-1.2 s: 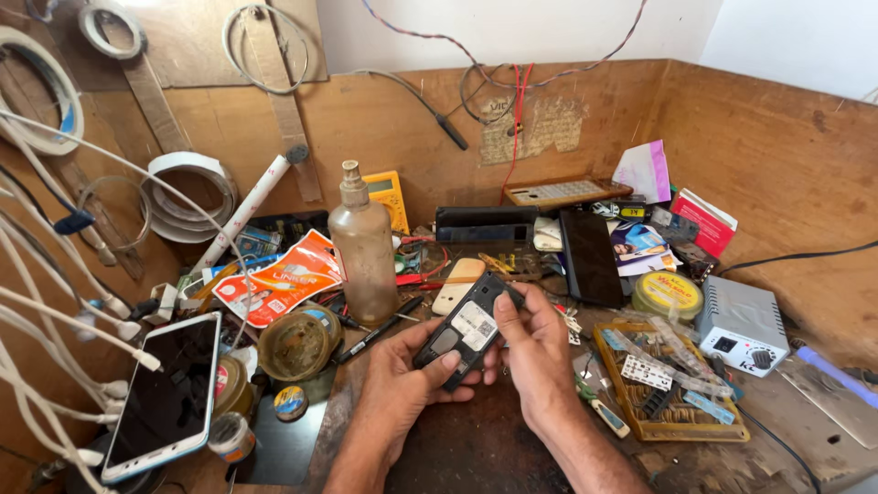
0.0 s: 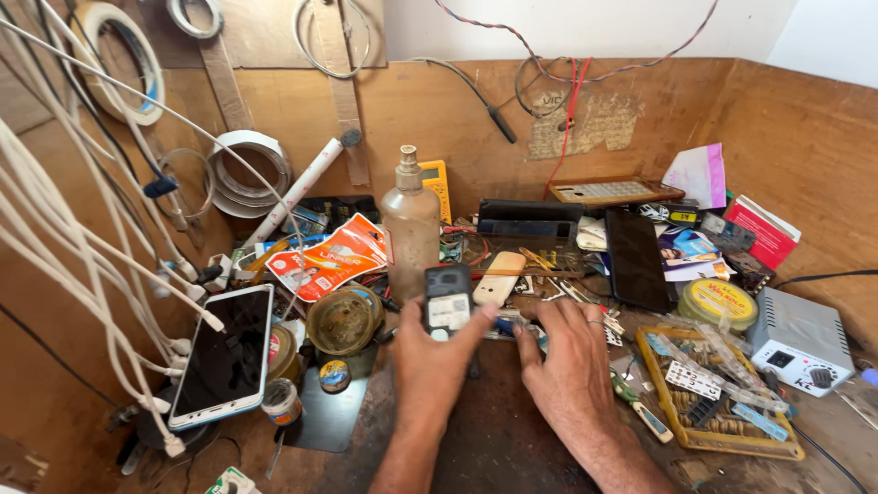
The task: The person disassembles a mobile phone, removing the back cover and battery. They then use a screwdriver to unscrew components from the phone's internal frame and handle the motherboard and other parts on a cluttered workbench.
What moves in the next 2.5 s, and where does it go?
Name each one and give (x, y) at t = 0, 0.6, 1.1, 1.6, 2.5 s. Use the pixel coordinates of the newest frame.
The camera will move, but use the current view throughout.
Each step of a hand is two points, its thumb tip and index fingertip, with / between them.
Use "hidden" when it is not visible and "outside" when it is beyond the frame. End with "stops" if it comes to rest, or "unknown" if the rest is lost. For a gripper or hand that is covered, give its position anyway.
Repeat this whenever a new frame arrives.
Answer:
black mobile phone with back cover off: (449, 313) (467, 325) (466, 333) (469, 334) (461, 359)
blue-handled screwdriver: (508, 327) (524, 299) (512, 306) (503, 314) (514, 330)
left hand: (490, 306)/(448, 298) (486, 347)/(445, 300) (488, 358)/(437, 301) (488, 340)/(444, 300) (277, 363)/(216, 355)
right hand: (520, 332)/(533, 316) (536, 315)/(548, 308) (522, 322)/(541, 307) (509, 333)/(522, 315) (526, 335)/(537, 328)

